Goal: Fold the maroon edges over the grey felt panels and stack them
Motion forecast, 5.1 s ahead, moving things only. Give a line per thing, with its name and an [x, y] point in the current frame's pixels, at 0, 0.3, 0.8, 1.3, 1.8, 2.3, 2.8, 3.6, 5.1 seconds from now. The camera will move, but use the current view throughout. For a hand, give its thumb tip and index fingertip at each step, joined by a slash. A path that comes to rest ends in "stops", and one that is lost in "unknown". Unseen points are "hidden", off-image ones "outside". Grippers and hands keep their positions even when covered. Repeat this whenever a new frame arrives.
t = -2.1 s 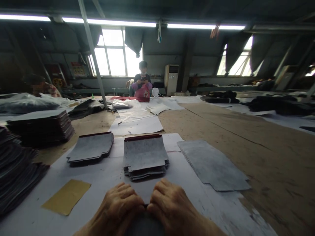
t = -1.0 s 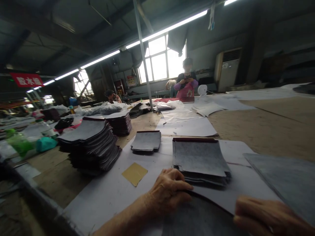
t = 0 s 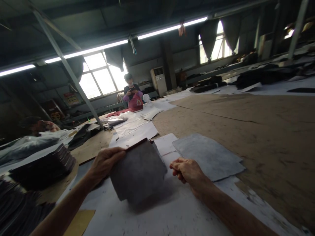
grey felt panel with maroon edge: [139, 173] [141, 167] [143, 164] [139, 163] stops
grey felt panel with maroon edge: [209, 156] [209, 156] [209, 156] [208, 152] [205, 150] [206, 148] [309, 133] outside outside
left hand: [126, 154]/[128, 156] [135, 151]/[136, 152] [135, 148]/[136, 149] [143, 158]/[141, 148] [181, 176]/[184, 165] [192, 166]/[192, 162] [193, 168]/[191, 161] outside/[143, 214] [159, 227]/[168, 215]
right hand: [172, 165]/[172, 168] [173, 167]/[171, 169] [171, 166]/[169, 169] [191, 165]/[189, 161] [190, 158]/[196, 160] [193, 154]/[199, 157] [314, 105]/[309, 112] outside outside

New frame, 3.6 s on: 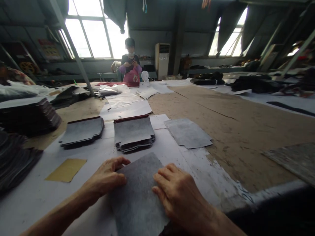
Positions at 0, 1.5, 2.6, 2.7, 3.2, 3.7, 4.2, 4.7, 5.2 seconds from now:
grey felt panel with maroon edge: [139, 195] [139, 198] [140, 198] [139, 198] [135, 203] [125, 202] [118, 203] [117, 200] [115, 200]
left hand: [127, 178]/[133, 166] [146, 174]/[153, 169] [132, 176]/[143, 170] [131, 176]/[143, 170] [133, 177]/[142, 173] [116, 181]/[130, 175] [118, 182]/[126, 180] [105, 183]/[117, 178] [107, 184]/[118, 178]
right hand: [155, 188]/[155, 190] [159, 202]/[152, 204] [159, 175]/[147, 171] [161, 174]/[148, 170] [151, 172]/[143, 175] [145, 173]/[136, 171] [136, 173]/[129, 176] [131, 179]/[126, 180] [127, 182]/[121, 175]

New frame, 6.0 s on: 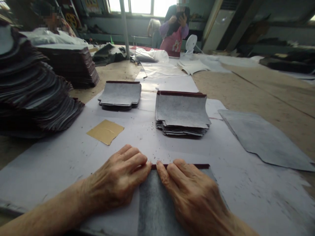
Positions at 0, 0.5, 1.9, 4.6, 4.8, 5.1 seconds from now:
grey felt panel with maroon edge: [172, 207] [170, 204] [173, 211] [183, 93] [179, 108] [173, 110]
left hand: [140, 170]/[155, 167] [138, 165]/[155, 161] [135, 202]/[156, 186] [194, 69]/[181, 74] [186, 90]/[178, 92] [179, 92]/[171, 94]
right hand: [169, 177]/[157, 163] [161, 176]/[152, 176] [160, 179]/[140, 166] [260, 117]/[262, 119] [256, 118]/[258, 120] [251, 119]/[254, 121]

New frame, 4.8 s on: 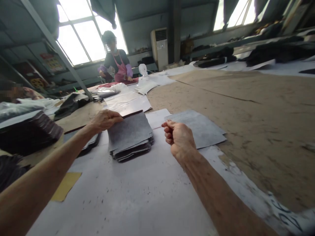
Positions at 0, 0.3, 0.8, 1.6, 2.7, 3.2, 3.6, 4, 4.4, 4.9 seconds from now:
grey felt panel with maroon edge: [198, 127] [198, 127] [198, 127] [187, 122] hidden hidden [140, 173] [131, 219] [128, 223] [130, 220]
left hand: [121, 119]/[120, 121] [120, 121]/[118, 124] [122, 123]/[121, 114] [164, 165]/[168, 153] unknown

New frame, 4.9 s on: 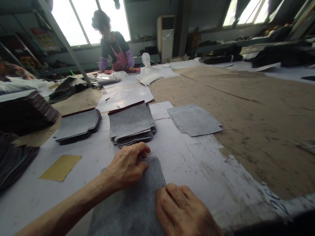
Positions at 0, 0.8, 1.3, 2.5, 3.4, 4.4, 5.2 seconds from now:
grey felt panel with maroon edge: [130, 200] [139, 201] [141, 202] [126, 204] [114, 203] [111, 200] [112, 202]
left hand: [145, 163]/[149, 157] [148, 167]/[158, 166] [137, 166]/[150, 163] [120, 170]/[132, 166] [103, 172]/[116, 171] [93, 174]/[105, 177] [85, 204]/[102, 190]
right hand: [164, 206]/[155, 200] [173, 181]/[162, 180] [167, 172]/[157, 165] [148, 170]/[139, 169] [133, 174]/[124, 170] [123, 174]/[112, 173] [124, 174]/[106, 170]

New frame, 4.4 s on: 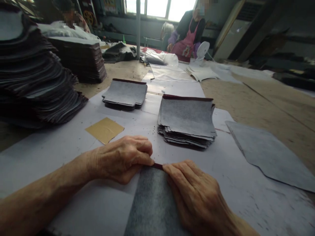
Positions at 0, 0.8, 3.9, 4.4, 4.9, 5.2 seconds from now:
grey felt panel with maroon edge: [160, 206] [160, 210] hidden hidden [189, 157] [188, 118]
left hand: [141, 160]/[152, 171] [131, 193]/[152, 188] unknown
right hand: [176, 180]/[161, 171] [172, 179]/[151, 162] unknown

